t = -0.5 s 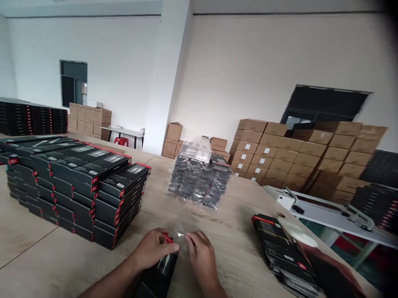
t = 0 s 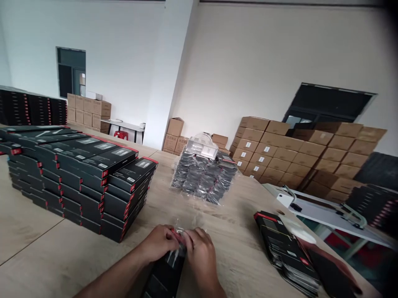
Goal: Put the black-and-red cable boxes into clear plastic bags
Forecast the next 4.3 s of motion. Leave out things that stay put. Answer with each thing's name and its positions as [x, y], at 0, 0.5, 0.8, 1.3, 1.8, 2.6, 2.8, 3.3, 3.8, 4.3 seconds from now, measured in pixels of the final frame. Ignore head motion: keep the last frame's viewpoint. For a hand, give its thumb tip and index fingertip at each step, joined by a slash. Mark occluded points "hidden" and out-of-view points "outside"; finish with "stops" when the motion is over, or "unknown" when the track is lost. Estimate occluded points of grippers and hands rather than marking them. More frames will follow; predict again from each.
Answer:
black-and-red cable box: [167, 272] [169, 274] [171, 274] [175, 262] [171, 267] [172, 266] [169, 262] [169, 257] [173, 247] [182, 234]
clear plastic bag: [190, 228] [194, 225] [188, 227] [192, 217] [190, 226] [190, 225] [187, 224] [189, 226] [187, 212] [204, 216]
left hand: [185, 241]/[183, 247] [183, 237]/[184, 244] [184, 240]/[185, 244] [168, 250]/[171, 224] [172, 251]/[174, 225] [172, 245]/[176, 229] [170, 240]/[179, 236] [168, 231]/[176, 225] [170, 219]/[174, 212] [167, 243]/[168, 235]
right hand: [187, 231]/[183, 236] [188, 246]/[189, 245] [190, 245]/[190, 248] [186, 229]/[186, 233] [186, 233]/[184, 235] [185, 232]/[182, 232] [189, 233]/[189, 233] [186, 234]/[187, 242] [190, 223]/[189, 229] [184, 234]/[185, 225]

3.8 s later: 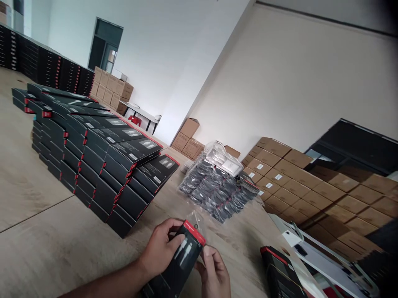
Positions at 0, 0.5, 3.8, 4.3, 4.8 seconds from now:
black-and-red cable box: [176, 263] [187, 252] [235, 257] stops
clear plastic bag: [200, 232] [221, 244] [236, 260] stops
black-and-red cable box: [159, 171] [159, 171] [184, 292] [198, 297] [191, 291]
clear plastic bag: hidden hidden outside outside [213, 251]
left hand: [184, 237]/[189, 229] [174, 262]/[176, 252] [187, 266]/[191, 248] [193, 277]/[192, 268] unknown
right hand: [205, 248]/[199, 252] [198, 260]/[197, 247] unknown

